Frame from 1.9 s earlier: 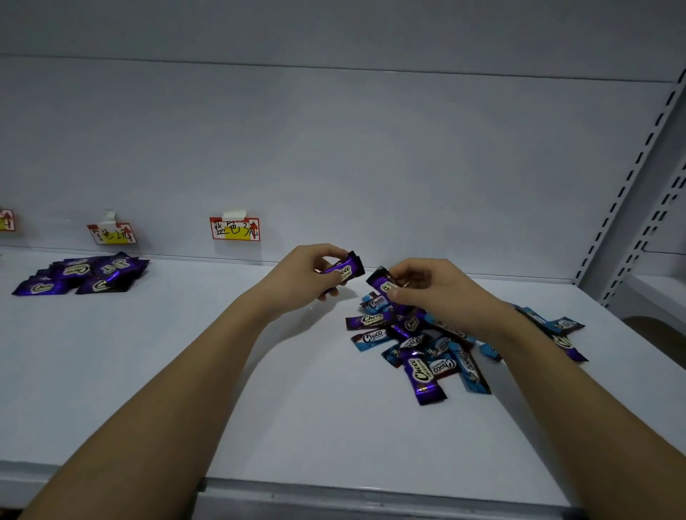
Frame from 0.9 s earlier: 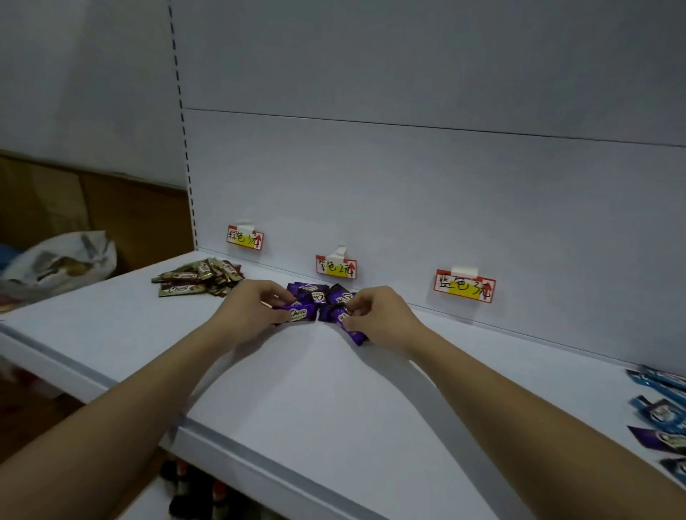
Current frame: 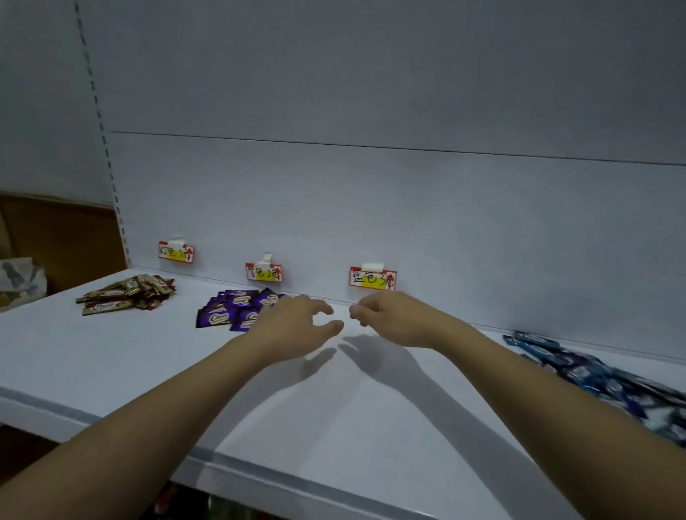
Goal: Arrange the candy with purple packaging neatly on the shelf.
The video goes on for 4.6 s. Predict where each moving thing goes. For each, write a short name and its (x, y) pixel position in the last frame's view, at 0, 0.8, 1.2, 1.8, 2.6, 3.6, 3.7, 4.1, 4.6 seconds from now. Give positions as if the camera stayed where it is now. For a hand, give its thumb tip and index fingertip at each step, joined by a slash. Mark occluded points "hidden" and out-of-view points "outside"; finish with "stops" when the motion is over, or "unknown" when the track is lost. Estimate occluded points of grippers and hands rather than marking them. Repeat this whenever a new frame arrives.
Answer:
purple candy packets: hidden (537, 385) (532, 385) (624, 440) (605, 437) (497, 337) (491, 334) (390, 318) (215, 318)
purple candy packets: (576, 398) (576, 398) (574, 397) (609, 356) (593, 397) (557, 349) (560, 352) (439, 338) (267, 327)
purple Choco candy packet: (610, 461) (610, 461) (610, 461) (610, 461) (591, 437) (489, 336) (483, 333) (387, 318) (218, 319)
left hand: (344, 320)/(335, 311) (536, 370)/(544, 372) (537, 386)/(536, 378) (622, 443)/(621, 436) (598, 439)/(603, 425) (496, 343)/(487, 332) (487, 344)/(482, 330) (385, 327)/(381, 314) (216, 323)/(212, 311)
right hand: (351, 304)/(363, 324) (576, 379)/(563, 367) (573, 402)/(551, 379) (606, 352)/(594, 346) (572, 386)/(560, 378) (558, 352)/(550, 346) (562, 351)/(550, 349) (438, 338)/(434, 336) (270, 323)/(271, 319)

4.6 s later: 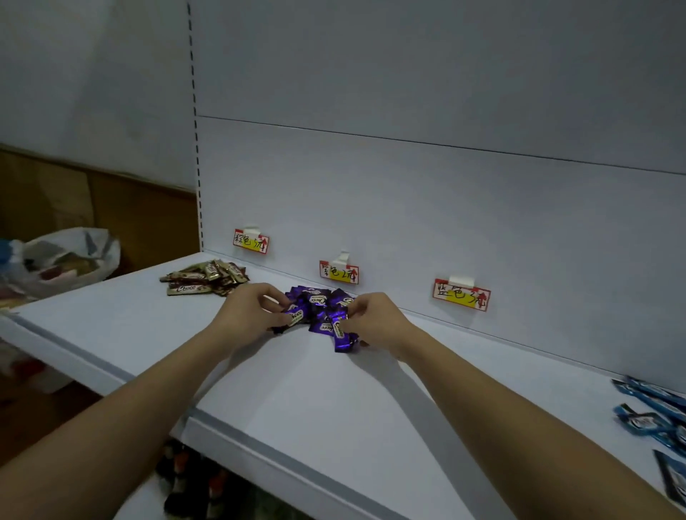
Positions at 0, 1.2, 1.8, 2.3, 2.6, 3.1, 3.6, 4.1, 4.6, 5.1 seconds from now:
purple candy packets: hidden hidden outside (656, 408) (677, 404) outside outside outside outside outside
left hand: (291, 321)/(287, 308) outside (678, 425)/outside (661, 414)/(651, 394) (683, 418)/(676, 393) outside outside outside outside outside
right hand: (345, 328)/(346, 324) outside outside outside outside outside outside outside outside outside

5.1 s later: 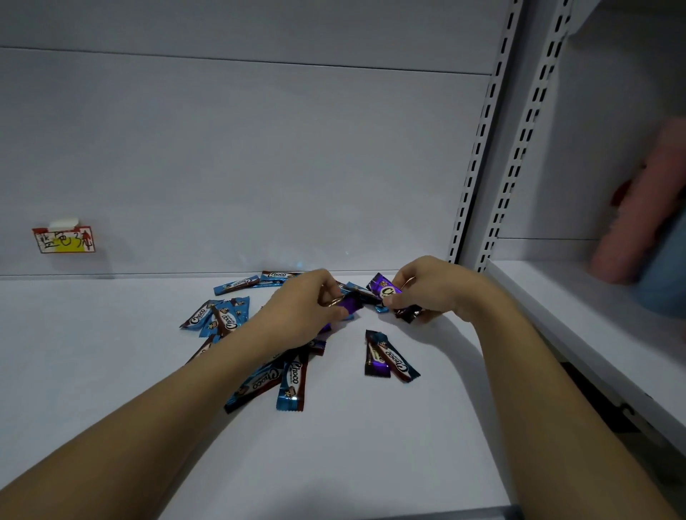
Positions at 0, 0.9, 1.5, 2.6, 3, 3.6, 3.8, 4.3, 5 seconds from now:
purple candy packets: (342, 308) (341, 292) (311, 273) (305, 270) (202, 313) outside outside outside outside
purple candy packets: (392, 296) (389, 323) (374, 343) (348, 271) (285, 287) outside outside outside hidden
left hand: (348, 308)/(341, 298) (351, 287)/(342, 280) (319, 268)/(310, 263) (302, 277)/(314, 267) (201, 326)/(215, 307) outside outside outside outside
right hand: (383, 304)/(392, 302) (388, 336)/(385, 331) (373, 355)/(360, 334) (343, 273)/(341, 264) (292, 285)/(272, 280) outside outside outside outside

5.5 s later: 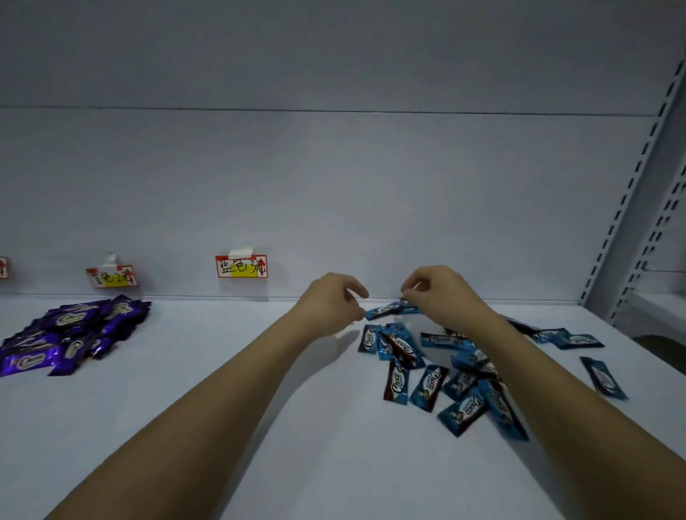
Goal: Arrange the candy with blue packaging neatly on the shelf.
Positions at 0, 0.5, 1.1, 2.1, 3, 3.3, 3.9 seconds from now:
blue Choco candy packets: (370, 339) (372, 339) (370, 329) (395, 345) (280, 302) (222, 309) (226, 314)
blue Choco candy packets: (400, 341) (399, 341) (418, 328) (431, 324) (357, 307) (278, 310) (261, 309)
left hand: (362, 311)/(369, 295) (373, 317)/(367, 309) (374, 328)/(373, 325) (397, 339)/(390, 333) (279, 290)/(287, 280) (226, 313)/(217, 299) (231, 281)/(230, 276)
right hand: (405, 292)/(401, 294) (387, 341)/(395, 330) (418, 322)/(417, 318) (417, 320)/(429, 321) (365, 310)/(351, 308) (282, 315)/(277, 312) (276, 294)/(274, 284)

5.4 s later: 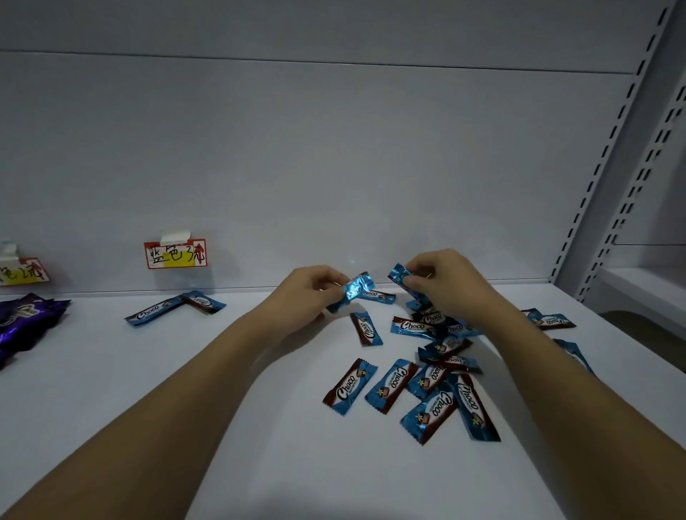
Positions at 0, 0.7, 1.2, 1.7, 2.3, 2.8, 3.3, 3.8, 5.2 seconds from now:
blue Choco candy packets: (352, 291) (372, 332) (358, 318) (279, 266) (140, 319) (148, 322) stops
blue Choco candy packets: (407, 282) (407, 326) (394, 306) (360, 267) (196, 312) (201, 306) stops
blue Choco candy packet: (349, 386) (349, 386) (349, 386) (349, 386) (349, 386) (349, 386) (349, 386) (347, 383) (385, 388)
blue Choco candy packets: hidden hidden hidden hidden hidden hidden hidden (433, 321) (441, 341)
left hand: (341, 285)/(353, 285) (365, 324)/(379, 315) (348, 311)/(353, 304) (268, 270)/(279, 251) (133, 321)/(145, 308) (171, 287)/(173, 275) (345, 282)/(350, 276) (366, 379)/(363, 352) (412, 394)/(397, 368)
right hand: (402, 275)/(398, 275) (411, 335)/(400, 317) (398, 313)/(396, 299) (362, 266)/(350, 258) (194, 307)/(194, 300) (215, 277)/(215, 272) (377, 277)/(371, 275) (407, 303)/(398, 304) (447, 345)/(436, 334)

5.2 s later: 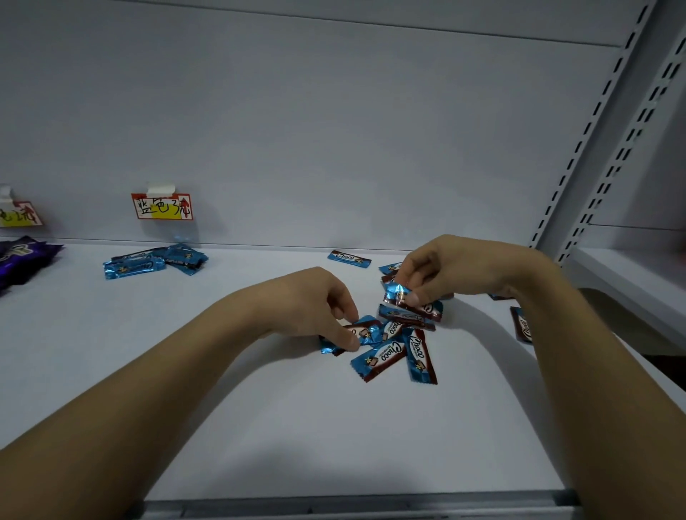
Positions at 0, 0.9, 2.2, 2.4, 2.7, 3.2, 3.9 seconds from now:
blue Choco candy packet: (345, 337) (326, 245) (130, 275) (122, 277) (109, 279) stops
blue Choco candy packet: (362, 332) (329, 244) (129, 275) (121, 277) (109, 279) stops
blue Choco candy packets: (402, 299) (387, 265) (170, 267) stops
blue Choco candy packet: (349, 258) (349, 258) (349, 258) (349, 258) (355, 261) (364, 265) (351, 270)
left hand: (366, 341)/(358, 320) (316, 252)/(333, 245) (100, 270)/(102, 243) (130, 250)/(133, 230) (239, 249)/(242, 233) (372, 264)/(361, 259) (355, 276)/(360, 261)
right hand: (405, 301)/(397, 292) (378, 261)/(378, 259) (178, 246)/(172, 233) (189, 242)/(189, 234) (266, 252)/(270, 246) (462, 264)/(467, 279) (401, 246)/(390, 248)

